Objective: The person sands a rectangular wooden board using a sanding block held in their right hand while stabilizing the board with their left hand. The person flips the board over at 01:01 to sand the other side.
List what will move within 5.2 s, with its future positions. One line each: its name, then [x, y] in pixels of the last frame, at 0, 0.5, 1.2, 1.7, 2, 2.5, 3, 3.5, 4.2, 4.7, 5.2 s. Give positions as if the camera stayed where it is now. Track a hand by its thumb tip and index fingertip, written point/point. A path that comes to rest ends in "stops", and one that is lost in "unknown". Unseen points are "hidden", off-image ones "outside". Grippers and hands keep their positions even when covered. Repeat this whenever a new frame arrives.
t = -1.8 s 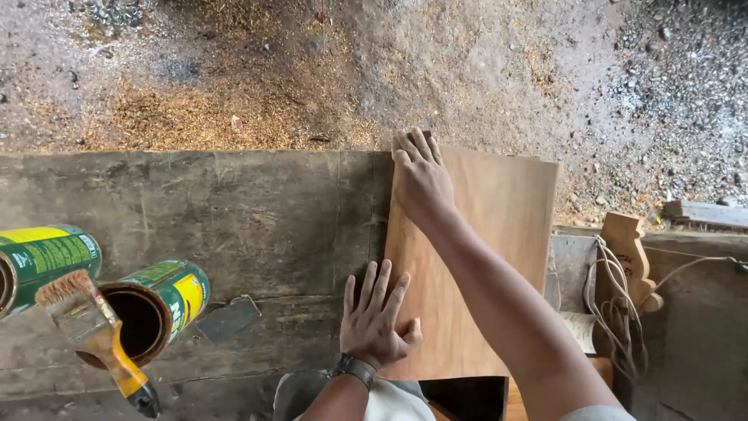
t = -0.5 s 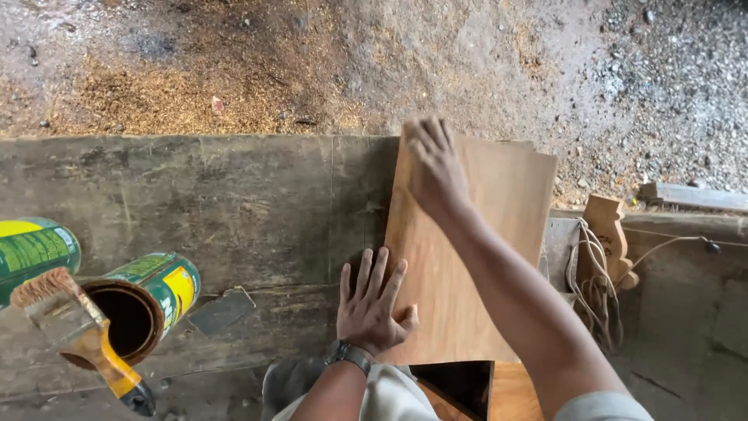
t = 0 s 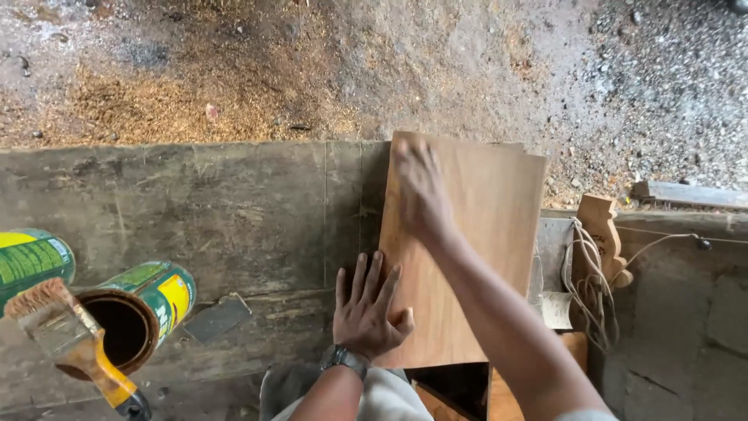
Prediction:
rectangular wooden board: [456, 253] [457, 249] [461, 253] [463, 253] [459, 246] [461, 245] [464, 244] [463, 242] [460, 244] [463, 241] [463, 237]
brown sandpaper pad: [413, 152] [415, 200] [425, 137] [439, 150] [416, 292] [414, 316] [419, 312] [415, 269] [416, 283] [416, 289] [422, 268]
left hand: [408, 306]/[398, 265] [408, 307]/[398, 261] [408, 305]/[402, 264] [407, 304]/[401, 265] [388, 302]/[390, 264] [381, 299]/[392, 268] [379, 299]/[390, 270] [376, 295]/[386, 267] stops
right hand: [395, 183]/[400, 143] [415, 226]/[400, 195] [417, 166]/[408, 127] [427, 166]/[423, 144] [409, 325]/[401, 298] [415, 348]/[396, 325] [409, 335]/[399, 318] [410, 295]/[396, 278] [409, 306]/[389, 285] [415, 322]/[398, 301] [419, 294]/[401, 270]

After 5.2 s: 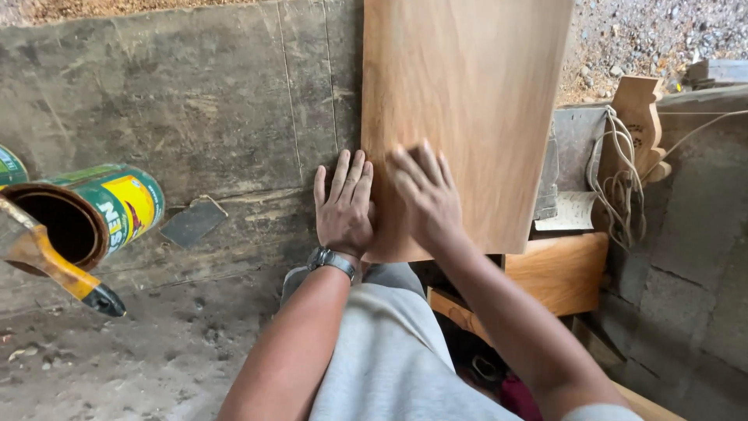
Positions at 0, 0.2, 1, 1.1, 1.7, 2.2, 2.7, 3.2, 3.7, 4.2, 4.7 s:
brown sandpaper pad: [410, 161] [404, 148] [409, 173] [404, 238] [411, 241] [408, 210] [411, 183] [423, 161] [440, 161] [462, 156] [469, 137]
left hand: [360, 192]/[368, 162] [362, 195]/[367, 163] [361, 197]/[368, 164] [361, 197]/[370, 163] [360, 197]/[371, 163] [360, 196]/[372, 161] [361, 196]/[372, 162] [364, 198]/[375, 163] [407, 198]/[384, 159] [408, 200]/[386, 156] [415, 159]/[390, 119]
right hand: [409, 192]/[386, 166] [402, 186]/[382, 156] [392, 209]/[386, 179] [403, 268]/[382, 244] [405, 264]/[390, 239] [399, 232]/[389, 207] [393, 205]/[391, 178] [403, 184]/[410, 156] [419, 183]/[427, 156] [439, 176]/[447, 147] [449, 158]/[456, 128]

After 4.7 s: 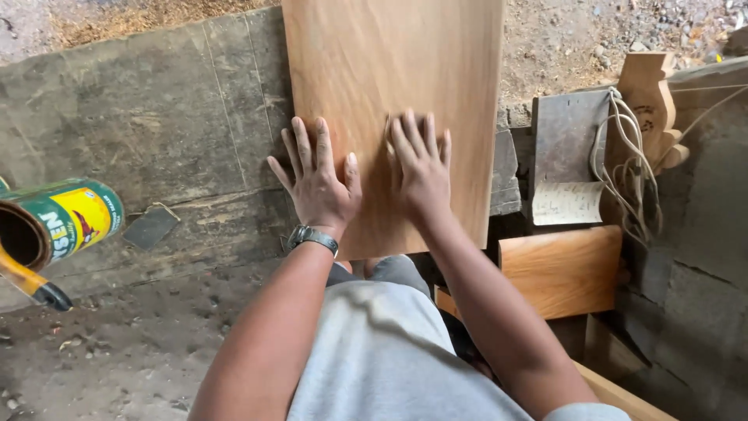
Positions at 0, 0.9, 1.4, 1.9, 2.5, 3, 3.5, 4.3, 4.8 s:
brown sandpaper pad: [408, 132] [402, 128] [384, 132] [389, 34] outside outside [360, 19] [384, 10] [423, 143]
right hand: [390, 154]/[393, 124] [390, 149]/[387, 123] [374, 158]/[370, 129] [374, 64]/[371, 25] [337, 23]/outside [342, 29]/outside [346, 52]/[341, 13] [371, 30]/outside [410, 164]/[404, 134]

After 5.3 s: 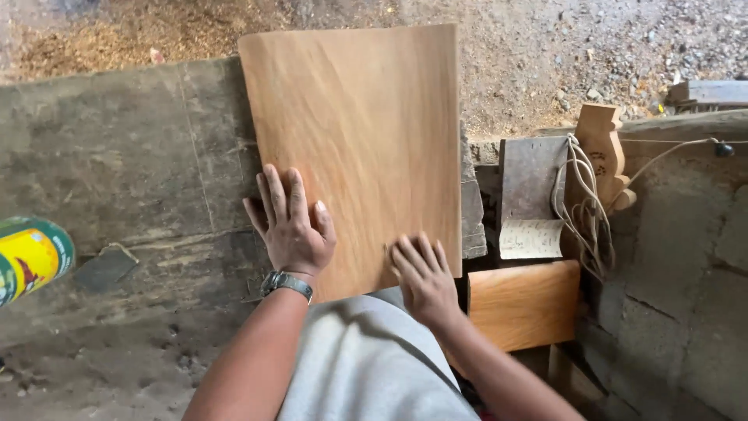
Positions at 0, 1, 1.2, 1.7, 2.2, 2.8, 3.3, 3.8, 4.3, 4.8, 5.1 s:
brown sandpaper pad: [408, 255] [445, 253] [446, 153] [454, 233] [464, 192] [463, 53] [444, 206] [445, 217] [438, 161] [409, 84] [413, 209]
right hand: [397, 272]/[391, 249] [442, 273]/[432, 250] [437, 173]/[429, 147] [454, 254]/[442, 231] [453, 210]/[452, 187] [465, 80]/[448, 38] [440, 222]/[431, 200] [445, 242]/[431, 216] [425, 181]/[418, 156] [402, 108]/[397, 76] [406, 228]/[398, 201]

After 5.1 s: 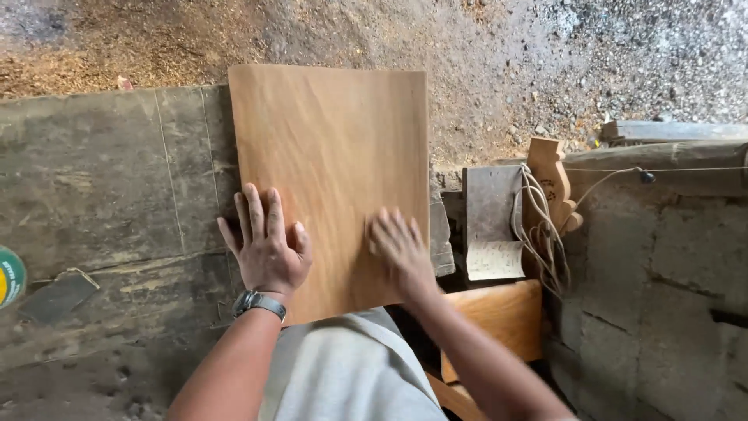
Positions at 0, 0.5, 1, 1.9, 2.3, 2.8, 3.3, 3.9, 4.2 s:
brown sandpaper pad: [386, 230] [370, 294] [352, 272] [334, 108] [370, 264] [376, 287] [339, 236] [329, 273] [302, 93]
left hand: [296, 227]/[273, 191] [297, 227]/[274, 191] [294, 228]/[272, 192] [295, 226]/[272, 191] [294, 224]/[273, 190] [293, 223]/[273, 191] [290, 225]/[272, 193] [279, 225]/[272, 196] [282, 225]/[271, 195]
right hand: [379, 249]/[371, 223] [364, 320]/[357, 290] [338, 298]/[335, 264] [307, 137]/[325, 91] [362, 295]/[358, 254] [356, 343]/[368, 283] [321, 279]/[328, 227] [321, 305]/[313, 264] [288, 145]/[297, 91]

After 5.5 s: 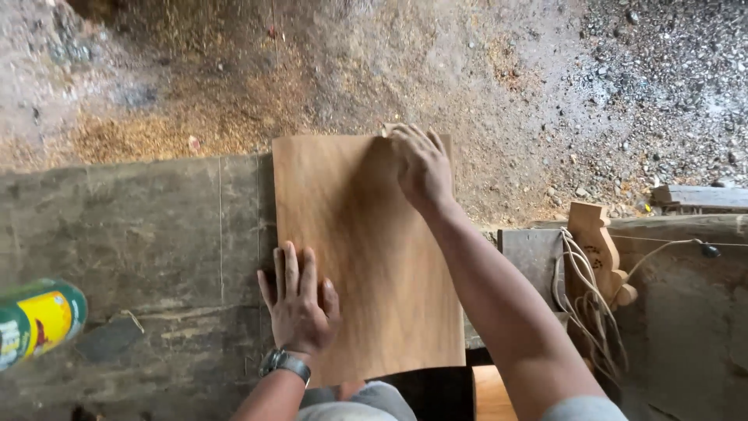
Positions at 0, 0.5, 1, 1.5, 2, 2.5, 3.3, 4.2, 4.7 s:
rectangular wooden board: [368, 257] [373, 258] [373, 258] [373, 258] [372, 259] [374, 262] [400, 235] [418, 272] [412, 270]
brown sandpaper pad: [400, 134] [473, 273] [532, 385] [530, 387] [552, 419] outside [624, 336] [510, 268] [487, 308]
left hand: [327, 284]/[308, 250] [426, 170]/[404, 119] [428, 251]/[411, 182] [441, 402]/[424, 337] [420, 137]/[374, 131] [439, 175]/[380, 154] [318, 317]/[329, 343] [425, 268]/[406, 244] [415, 267]/[397, 237]

